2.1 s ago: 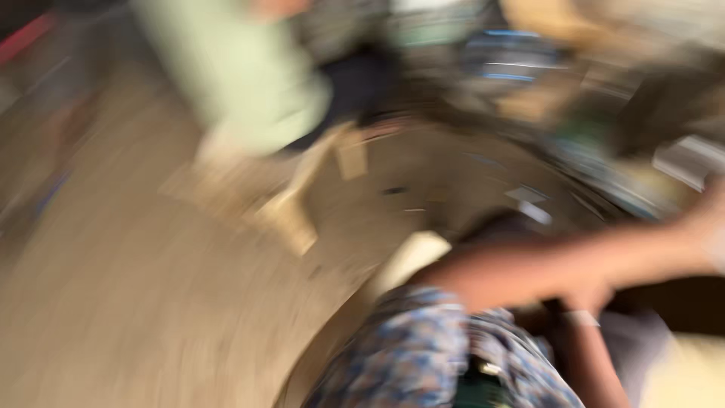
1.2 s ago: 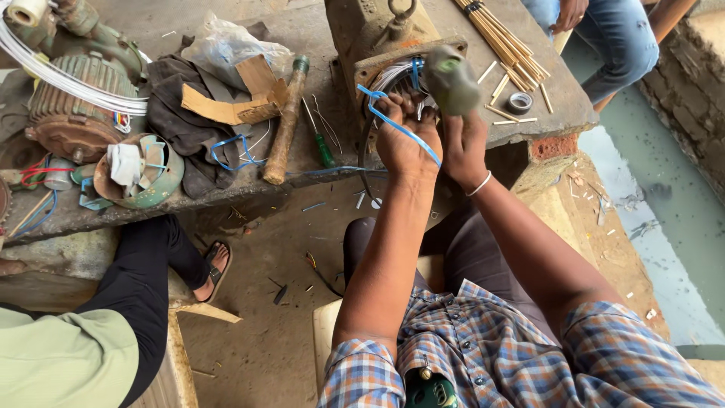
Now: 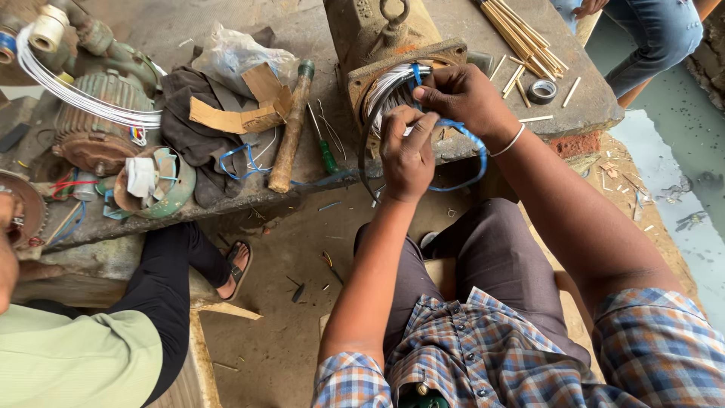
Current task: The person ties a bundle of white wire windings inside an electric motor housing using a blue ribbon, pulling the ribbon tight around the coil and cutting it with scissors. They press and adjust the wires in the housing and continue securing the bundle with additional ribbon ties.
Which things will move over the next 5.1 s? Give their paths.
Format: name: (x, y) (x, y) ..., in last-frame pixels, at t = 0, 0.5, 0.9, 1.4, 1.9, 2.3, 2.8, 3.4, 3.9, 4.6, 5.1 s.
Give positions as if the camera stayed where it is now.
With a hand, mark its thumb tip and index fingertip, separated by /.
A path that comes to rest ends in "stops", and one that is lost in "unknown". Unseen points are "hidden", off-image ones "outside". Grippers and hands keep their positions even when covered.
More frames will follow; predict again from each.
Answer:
blue plastic ribbon: (459, 127) (463, 170) (440, 144) (413, 175) (412, 176) (410, 171) (404, 171) (408, 175) stops
left hand: (431, 122)/(436, 112) (425, 122)/(424, 117) (428, 133)/(433, 125) (422, 87)/(415, 66) (406, 86)/(401, 72) (408, 89)/(419, 66) (418, 86)/(420, 79) (400, 129)/(409, 130) (418, 97)/(432, 75) (408, 106)/(401, 102) (407, 127)/(414, 135)
right hand: (415, 92)/(429, 106) (426, 91)/(415, 89) (429, 93)/(416, 86) (423, 93)/(416, 100) (424, 92)/(418, 101) (422, 93)/(417, 102) (421, 97)/(418, 106) (418, 98)/(407, 101) (420, 97)/(417, 100) (420, 99)/(416, 99) (423, 108)/(417, 100)

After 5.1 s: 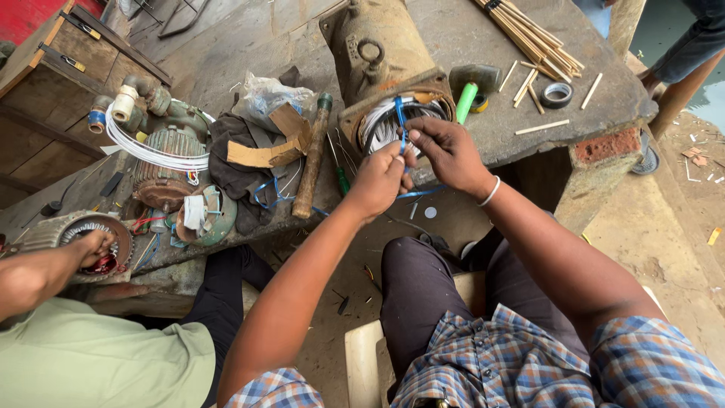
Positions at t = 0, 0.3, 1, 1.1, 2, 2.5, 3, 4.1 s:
blue plastic ribbon: (408, 194) (385, 203) (393, 206) (396, 198) (432, 159) (398, 125) (402, 111) (366, 193)
left hand: (402, 152)/(411, 159) (383, 89)/(388, 94) (395, 111)/(407, 106) (402, 118)/(417, 112) (423, 81)/(420, 98) (406, 151)/(403, 146) (394, 149)/(407, 157) (455, 283)/(448, 280)
right hand: (412, 135)/(407, 126) (413, 134)/(409, 121) (417, 147)/(415, 138) (420, 141)/(420, 136) (443, 94)/(455, 97) (426, 78)/(445, 68) (399, 70)/(433, 69) (457, 273)/(449, 265)

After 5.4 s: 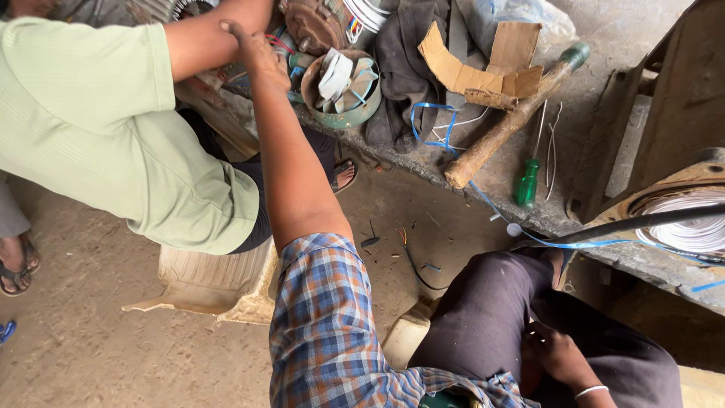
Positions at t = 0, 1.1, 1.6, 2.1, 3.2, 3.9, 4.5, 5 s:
red-handled scissors: hidden hidden (352, 81) (366, 97) (586, 394) (542, 347) (548, 377) (556, 386)
left hand: (256, 8)/outside (282, 11)/(278, 9) (335, 27)/(329, 34) (347, 77)/(352, 64) outside/(609, 395) (264, 9)/(260, 12) (645, 289)/(674, 273) outside
right hand: (529, 337)/(528, 324) (524, 337)/(524, 323) (525, 337)/(525, 326) (522, 337)/(522, 328) outside/(560, 388) (547, 370)/(539, 354) outside/(541, 379) outside/(577, 385)

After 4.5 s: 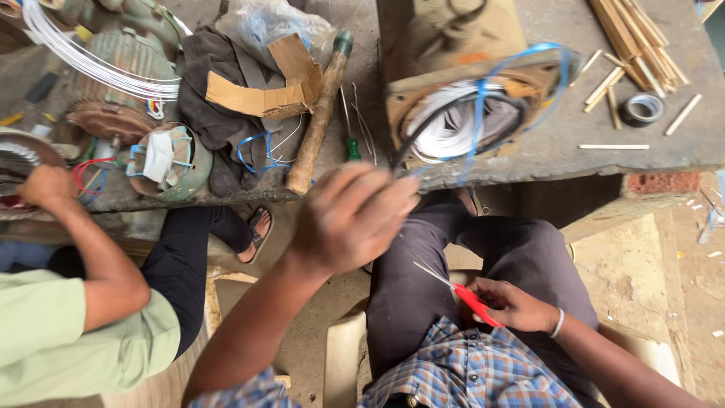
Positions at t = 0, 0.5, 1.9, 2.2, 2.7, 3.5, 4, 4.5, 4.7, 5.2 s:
blue plastic ribbon: (476, 130) (427, 190) (405, 205) (408, 202) (421, 242) (366, 234) (375, 241) (403, 238) (441, 271) (447, 230)
red-handled scissors: (464, 295) (464, 302) (478, 185) (477, 142) (492, 238) (609, 150) stops
left hand: (401, 199)/(400, 179) (545, 86)/(559, 51) (457, 95)/(451, 94) (445, 100)/(446, 91) (402, 181)/(404, 167) (434, 279)/(436, 277) (429, 253)/(432, 250) (493, 243)/(481, 204) (469, 215)/(483, 184) (420, 159)/(428, 122)
right hand: (475, 319)/(460, 299) (495, 327)/(473, 288) (507, 219)/(442, 201) (500, 176)/(429, 164) (498, 262)/(481, 244) (531, 216)/(535, 197) (475, 287)/(468, 272) (488, 281)/(481, 286) (489, 272)/(486, 284) (482, 231)/(478, 206)

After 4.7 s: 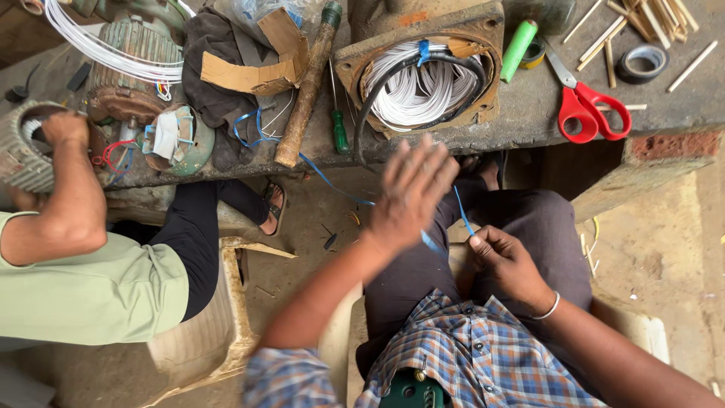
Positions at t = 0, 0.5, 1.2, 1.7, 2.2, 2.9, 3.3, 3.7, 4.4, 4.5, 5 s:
blue plastic ribbon: (428, 240) (419, 197) (417, 155) (441, 158) (454, 134) (450, 104) (455, 104) (469, 169) (482, 233) (402, 198) (444, 270)
left hand: (440, 182)/(452, 150) (392, 127)/(398, 88) (397, 121)/(398, 88) (433, 122)/(416, 85) (432, 116)/(420, 85) (458, 111)/(454, 82) (469, 105)/(468, 81) (449, 115)/(439, 76) (479, 205)/(469, 160) (486, 240)/(475, 202) (395, 275)/(394, 272)
right hand: (473, 241)/(472, 253) (454, 198)/(447, 172) (441, 133)/(427, 104) (471, 127)/(478, 118) (470, 100)/(496, 93) (485, 81)/(507, 85) (488, 87)/(513, 86) (488, 133)/(509, 115) (507, 212)/(497, 211) (520, 211)/(507, 210) (541, 184)/(547, 183)

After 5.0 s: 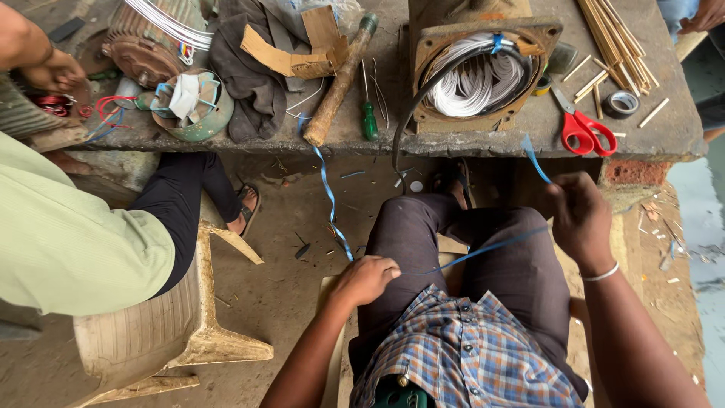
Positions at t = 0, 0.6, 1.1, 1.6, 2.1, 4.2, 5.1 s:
blue plastic ribbon: (453, 262) (437, 243) (422, 176) (412, 191) (413, 203) hidden hidden
left hand: (398, 269)/(394, 269) (326, 308)/(320, 259) (465, 219)/(468, 206) (473, 236)/(475, 226) (475, 242)/(479, 232) (486, 255)/(488, 240) (482, 249)/(484, 234)
right hand: (554, 182)/(558, 183) (581, 147)/(581, 141) (489, 92)/(483, 68) (477, 85)/(477, 74) (482, 84)/(478, 83) unknown

